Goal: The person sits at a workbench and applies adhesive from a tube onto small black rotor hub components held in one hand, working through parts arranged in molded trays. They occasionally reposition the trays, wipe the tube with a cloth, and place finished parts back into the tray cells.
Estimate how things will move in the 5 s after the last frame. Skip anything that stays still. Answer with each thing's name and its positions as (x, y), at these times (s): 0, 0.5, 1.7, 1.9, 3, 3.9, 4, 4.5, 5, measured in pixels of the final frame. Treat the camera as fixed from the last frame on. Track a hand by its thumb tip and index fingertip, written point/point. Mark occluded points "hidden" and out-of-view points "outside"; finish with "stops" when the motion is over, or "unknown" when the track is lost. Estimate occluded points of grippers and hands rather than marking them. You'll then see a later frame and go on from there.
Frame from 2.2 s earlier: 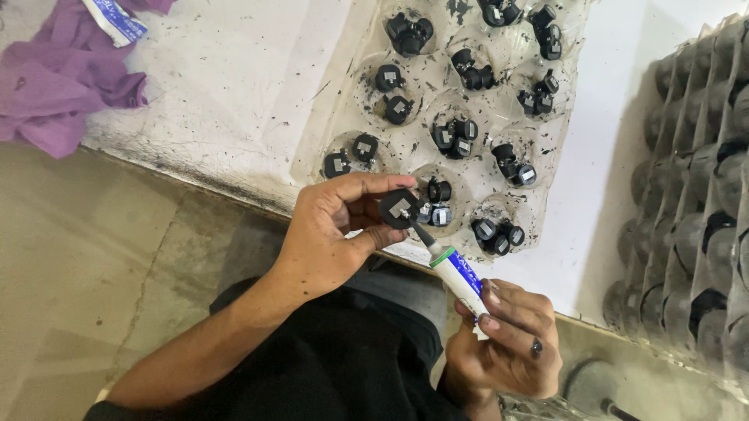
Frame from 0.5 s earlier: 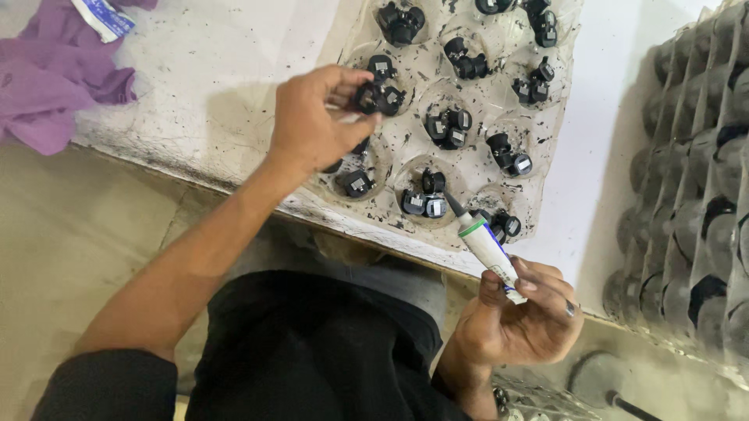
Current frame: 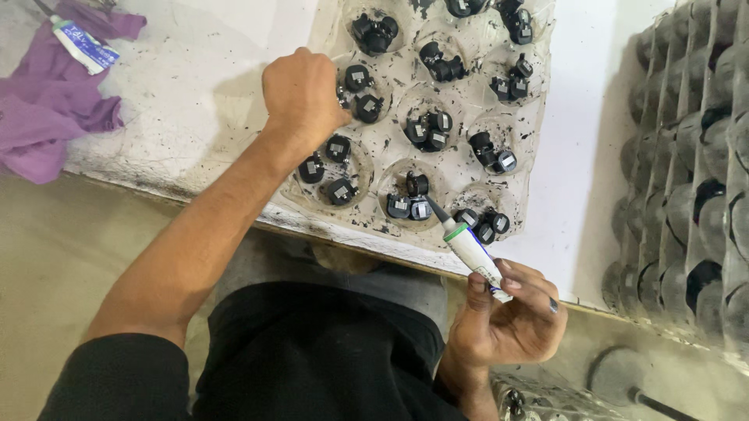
white and blue adhesive tube: (472, 251) (519, 246) (500, 249) (483, 260) (475, 268) (490, 266) (485, 265) (486, 259) (504, 249)
small black rotor hub: (415, 130) (415, 130) (419, 167) (422, 186) (416, 194) (429, 213) (430, 217) (425, 218) (419, 185)
left hand: (349, 118)/(320, 95) (411, 130)/(402, 104) (428, 192)/(433, 142) (416, 206)/(429, 159) (418, 219)/(421, 173) (427, 232)/(435, 193) (425, 233)/(435, 198) (415, 226)/(430, 203) (418, 197)/(423, 168)
right hand: (481, 271)/(514, 286) (538, 276)/(555, 266) (517, 273)/(543, 276) (498, 279)/(524, 293) (493, 284)/(507, 294) (511, 280)/(535, 300) (505, 278)/(530, 297) (505, 272)/(523, 291) (528, 272)/(553, 283)

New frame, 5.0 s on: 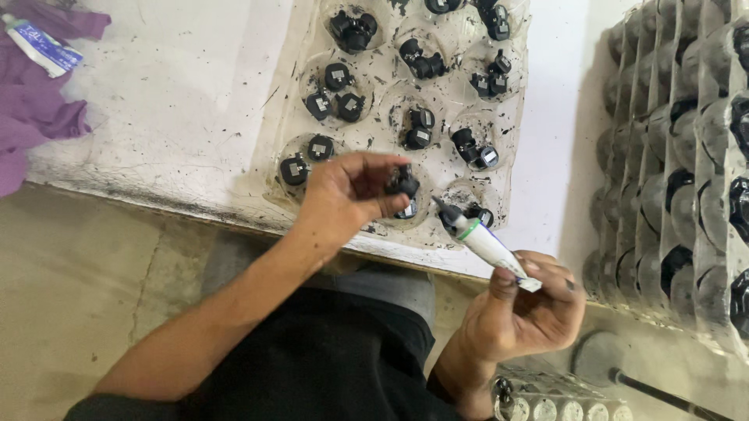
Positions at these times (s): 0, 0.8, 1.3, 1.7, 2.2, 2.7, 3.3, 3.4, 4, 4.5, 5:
white and blue adhesive tube: (487, 246) (537, 269) (541, 273) (554, 254) (485, 256) (461, 261) (463, 266) (463, 267) (482, 267) (473, 260) (505, 260)
small black rotor hub: (401, 184) (398, 104) stops
small black rotor hub: (418, 138) (418, 138) (421, 130) (424, 123) (400, 180) (399, 199) (399, 201) (399, 200) (412, 217) (411, 220) (397, 177)
left hand: (401, 197)/(405, 167) (385, 96)/(391, 88) (431, 138)/(412, 109) (418, 142)/(406, 96) (403, 213)/(399, 156) (399, 226)/(407, 172) (402, 230)/(410, 176) (402, 229)/(409, 175) (405, 232)/(419, 198) (402, 229)/(423, 209) (399, 195)/(401, 160)
right hand: (511, 267)/(535, 277) (563, 291)/(582, 298) (569, 297)/(587, 298) (571, 276)/(581, 258) (499, 279)/(525, 280) (478, 274)/(501, 288) (481, 276)/(501, 292) (481, 278)/(502, 294) (501, 281)/(525, 299) (492, 271)/(516, 290) (521, 275)/(547, 291)

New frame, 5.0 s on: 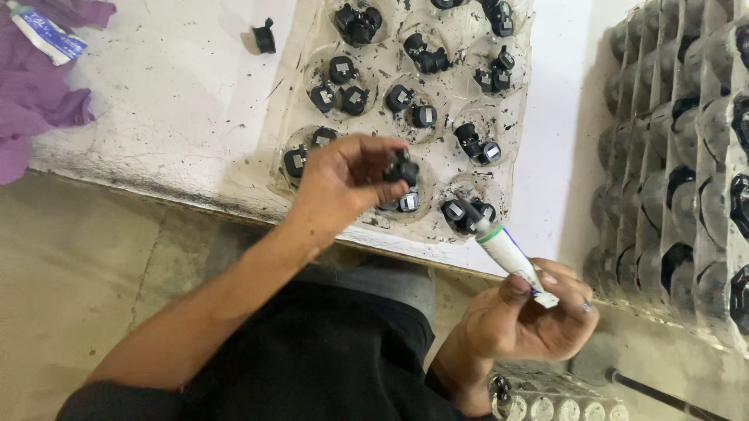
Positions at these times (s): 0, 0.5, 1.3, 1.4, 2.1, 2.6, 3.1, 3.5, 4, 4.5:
white and blue adhesive tube: (507, 254) (523, 268) (518, 267) (517, 267) (530, 262) (482, 256) (464, 255) (461, 253) (462, 255) (478, 254)
small black rotor hub: (400, 171) (417, 123) (411, 129) stops
small black rotor hub: (424, 116) hidden hidden hidden (486, 93) (406, 176) (397, 188) (397, 192) (397, 190) (405, 201)
left hand: (401, 189)/(404, 154) (392, 126)/(425, 118) (425, 127)/(436, 107) (422, 129)/(430, 106) (473, 111)/(478, 78) (409, 203)/(399, 147) (400, 217)/(404, 164) (400, 221)/(408, 165) (399, 219)/(407, 165) (401, 222)/(413, 180)
right hand: (522, 269)/(548, 285) (544, 288)/(562, 303) (539, 288)/(559, 296) (537, 287)/(558, 292) (531, 278)/(551, 274) (493, 276)/(518, 283) (474, 269)/(501, 283) (478, 262)/(501, 276) (480, 267)/(499, 279) (495, 268)/(518, 284)

